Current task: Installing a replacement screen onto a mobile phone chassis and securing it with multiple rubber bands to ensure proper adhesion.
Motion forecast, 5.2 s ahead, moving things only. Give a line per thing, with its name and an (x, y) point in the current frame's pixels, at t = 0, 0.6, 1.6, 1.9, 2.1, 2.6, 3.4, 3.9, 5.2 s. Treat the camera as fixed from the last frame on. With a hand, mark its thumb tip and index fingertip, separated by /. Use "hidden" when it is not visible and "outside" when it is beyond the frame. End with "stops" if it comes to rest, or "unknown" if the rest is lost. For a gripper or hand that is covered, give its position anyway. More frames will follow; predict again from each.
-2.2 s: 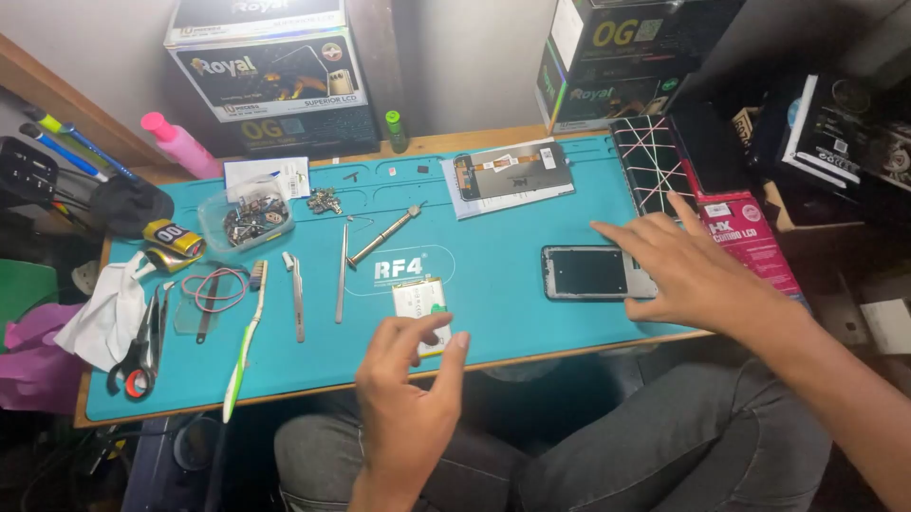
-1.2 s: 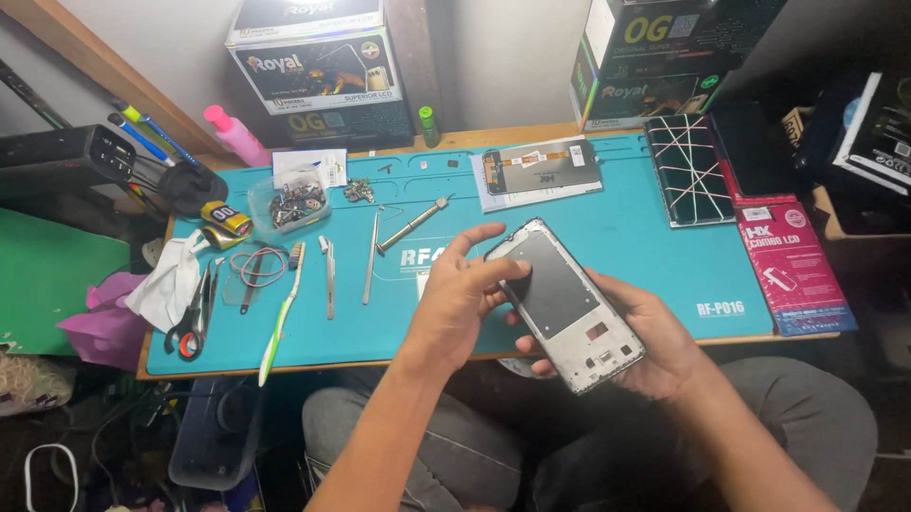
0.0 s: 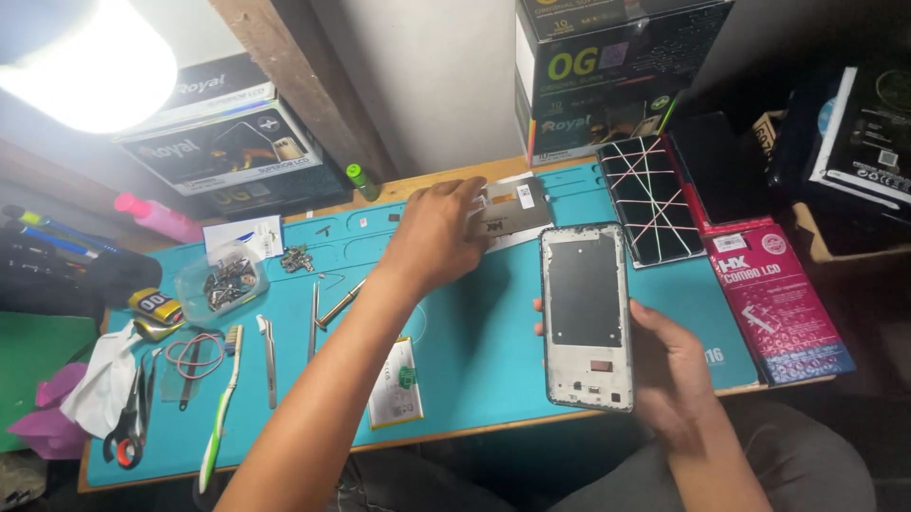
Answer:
phone chassis: (587, 317) (593, 310) (575, 304) (573, 303) (583, 306) (573, 305) (587, 330) (592, 326) (599, 330)
replacement phone screen: (510, 208) (502, 206) (436, 296) (448, 330) (455, 345) (464, 330) (386, 316) (398, 298) (435, 320)
left hand: (474, 236)/(482, 191) (477, 229)/(480, 178) (400, 310)/(456, 277) (411, 336)/(473, 300) (414, 353)/(486, 322) (424, 339)/(492, 318) (367, 320)/(365, 291) (409, 323)/(368, 272) (415, 326)/(422, 271)
right hand: (627, 299)/(565, 274) (636, 294)/(568, 268) (612, 289)/(555, 264) (611, 288)/(552, 263) (617, 287)/(558, 271) (608, 284)/(551, 275) (640, 317)/(561, 281) (642, 323)/(568, 278) (651, 322)/(572, 273)

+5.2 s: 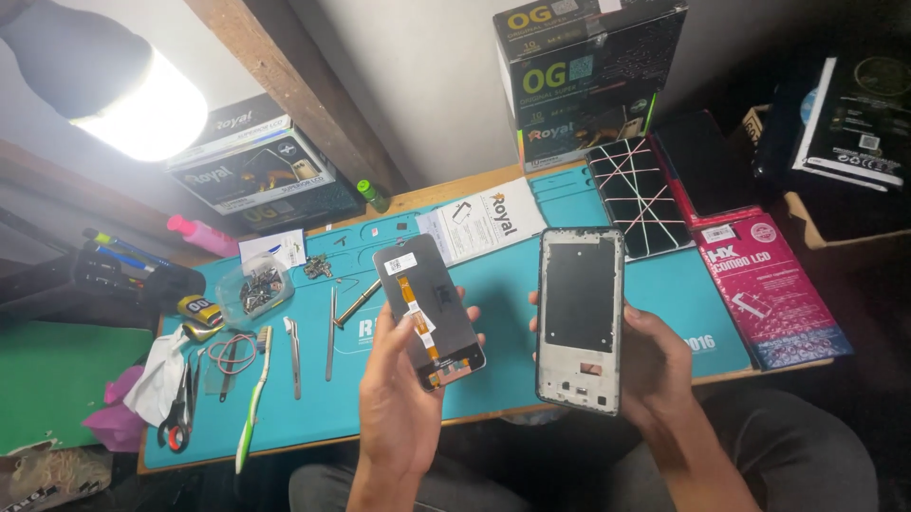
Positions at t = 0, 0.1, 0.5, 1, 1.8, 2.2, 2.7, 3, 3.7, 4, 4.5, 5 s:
phone chassis: (579, 319) (576, 331) (550, 349) (548, 349) (568, 299) (581, 294) (579, 295) (571, 308) (555, 322) stops
replacement phone screen: (428, 311) (437, 306) (449, 282) (447, 275) (462, 291) (512, 333) (521, 334) (536, 315) (540, 319) (540, 319) (542, 317) (550, 313)
left hand: (410, 316)/(421, 272) (454, 324)/(434, 271) (496, 301)/(459, 259) (494, 284)/(452, 250) (468, 318)/(452, 261) (531, 373)/(479, 299) (542, 374)/(492, 299) (556, 352)/(503, 279) (559, 352)/(508, 279) (558, 353)/(509, 282) (561, 353)/(512, 283) (569, 355)/(517, 284)
right hand: (622, 308)/(556, 269) (615, 316)/(544, 285) (586, 338)/(533, 294) (584, 342)/(535, 293) (600, 297)/(570, 246) (602, 297)/(577, 249) (599, 299)/(574, 250) (580, 317)/(566, 272) (568, 324)/(554, 275) (569, 325)/(555, 277) stops

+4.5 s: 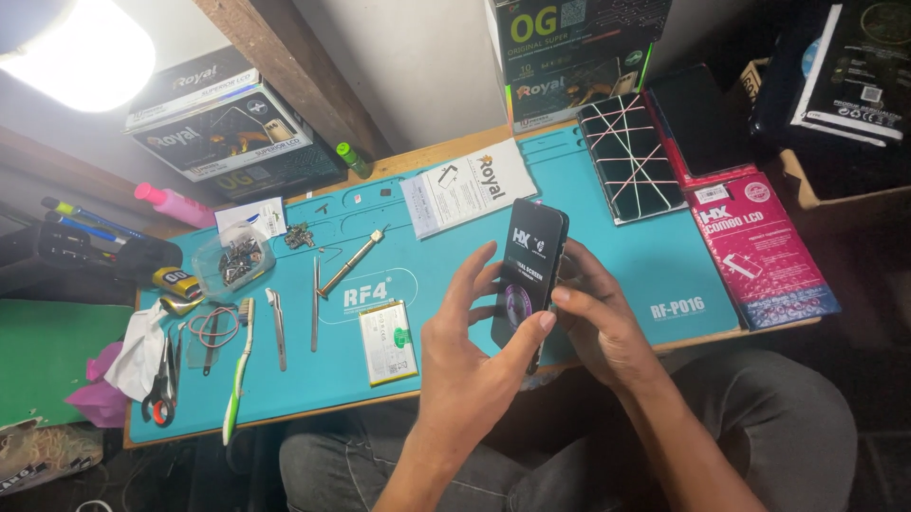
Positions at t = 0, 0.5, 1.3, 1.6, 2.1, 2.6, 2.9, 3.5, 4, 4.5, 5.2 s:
phone chassis: (542, 286) (544, 279) (575, 255) (574, 256) (569, 259) (533, 251) (525, 257) (471, 271) (455, 280) (488, 244) (486, 254)
replacement phone screen: (528, 280) (536, 276) (575, 255) (574, 256) (569, 259) (533, 251) (525, 257) (471, 271) (455, 280) (488, 244) (486, 254)
left hand: (546, 315)/(497, 245) (554, 317)/(501, 246) (562, 316)/(575, 315) (564, 316)/(574, 310) (562, 319)/(572, 312) (529, 310)/(540, 298) (495, 309)/(492, 309) (407, 225)/(426, 222) (424, 229)/(437, 220) (388, 243)/(406, 241) (471, 305)/(491, 321)
right hand: (555, 286)/(540, 239) (562, 284)/(546, 237) (618, 252)/(556, 218) (617, 251)/(556, 221) (613, 254)/(551, 223) (543, 247)/(529, 218) (517, 262)/(513, 218) (476, 279)/(467, 243) (464, 292)/(451, 247) (485, 250)/(480, 207) (475, 259)/(478, 214)

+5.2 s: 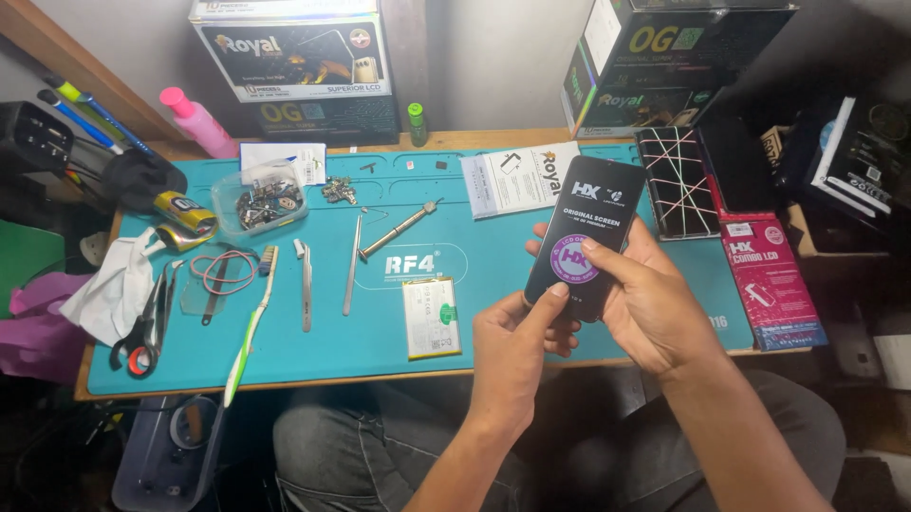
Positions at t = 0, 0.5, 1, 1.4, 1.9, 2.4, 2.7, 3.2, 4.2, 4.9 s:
phone chassis: (585, 239) (550, 304) (443, 410) (424, 361) (501, 277) (601, 214) (620, 217) (555, 238) (599, 249) (619, 234)
replacement phone screen: (585, 239) (550, 304) (443, 410) (424, 361) (501, 277) (601, 214) (608, 204) hidden hidden hidden
left hand: (563, 285)/(570, 305) (457, 307)/(483, 283) (366, 296)/(406, 324) (361, 274)/(384, 306) (480, 188)/(490, 197) (597, 292)/(608, 253) (572, 266)/(589, 243) (512, 294)/(516, 276) (587, 248)/(582, 250) (562, 319)/(565, 313)
right hand: (583, 240)/(575, 199) (549, 329)/(542, 256) (438, 445)/(426, 333) (421, 383)/(413, 297) (498, 288)/(476, 233) (598, 218)/(580, 187) (630, 186)/(595, 183) (599, 203)/(579, 189) (621, 215)/(619, 216) (651, 208)/(659, 204)

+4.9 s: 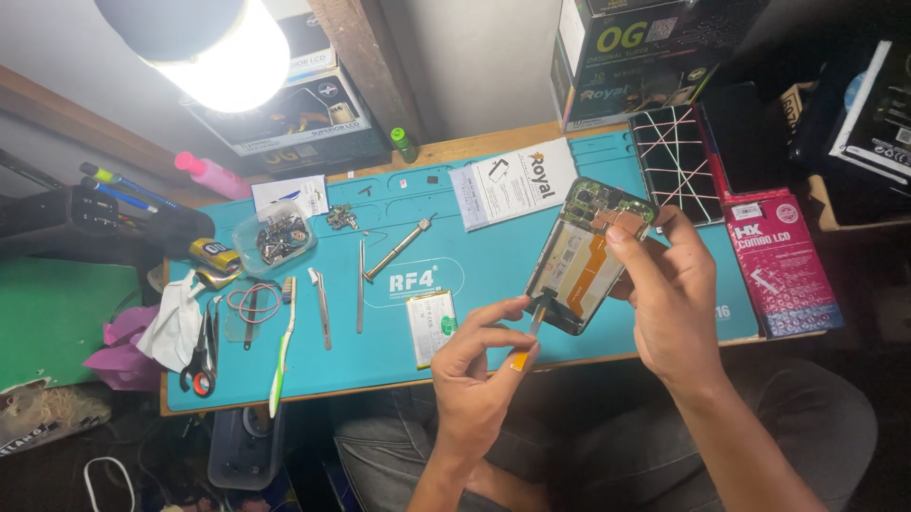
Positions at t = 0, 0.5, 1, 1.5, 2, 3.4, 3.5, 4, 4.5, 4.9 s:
phone chassis: (589, 256) (574, 279) (570, 284) (569, 287) (568, 287) (540, 259) (541, 255) (552, 242) (549, 247) (544, 250)
left hand: (535, 345)/(533, 342) (554, 293)/(545, 279) (555, 294)/(541, 278) (557, 297)/(544, 283) (558, 296)/(547, 287) (516, 238)/(513, 235) (519, 229)/(518, 224) (541, 283)/(541, 265) (547, 285)/(542, 278) (543, 289)/(538, 286)
right hand: (617, 231)/(629, 222) (596, 249)/(597, 238) (567, 265)/(585, 235) (563, 260)/(583, 234) (563, 257)/(582, 235) (533, 230)/(540, 203) (531, 220)/(537, 195) (559, 200)/(563, 177) (548, 206)/(552, 185) (541, 203)/(544, 184)

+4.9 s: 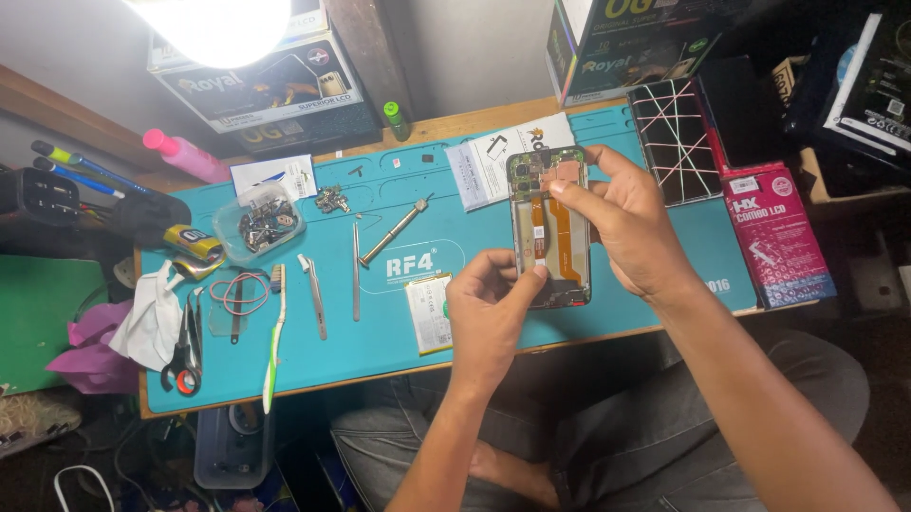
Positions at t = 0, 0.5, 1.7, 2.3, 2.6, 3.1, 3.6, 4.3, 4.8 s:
phone chassis: (549, 228) (542, 236) (537, 246) (538, 245) (536, 247) (530, 250) (530, 256) (572, 241) (591, 245)
white phone battery: (430, 314) (430, 314) (430, 314) (430, 314) (430, 314) (430, 314) (430, 314) (437, 307) (450, 297)
left hand: (548, 268)/(541, 266) (536, 261)/(538, 273) (518, 248)/(517, 269) (530, 250)/(523, 268) (525, 251)/(523, 271) (519, 249)/(515, 273) (512, 243)/(507, 278) (452, 312)/(395, 300) (461, 293)/(450, 276)
right hand: (548, 178)/(549, 159) (539, 189)/(543, 172) (533, 195)/(534, 180) (533, 198)/(534, 182) (531, 198)/(530, 182) (527, 204)/(523, 186) (524, 210)/(522, 190) (586, 203)/(591, 187) (608, 206)/(613, 188)

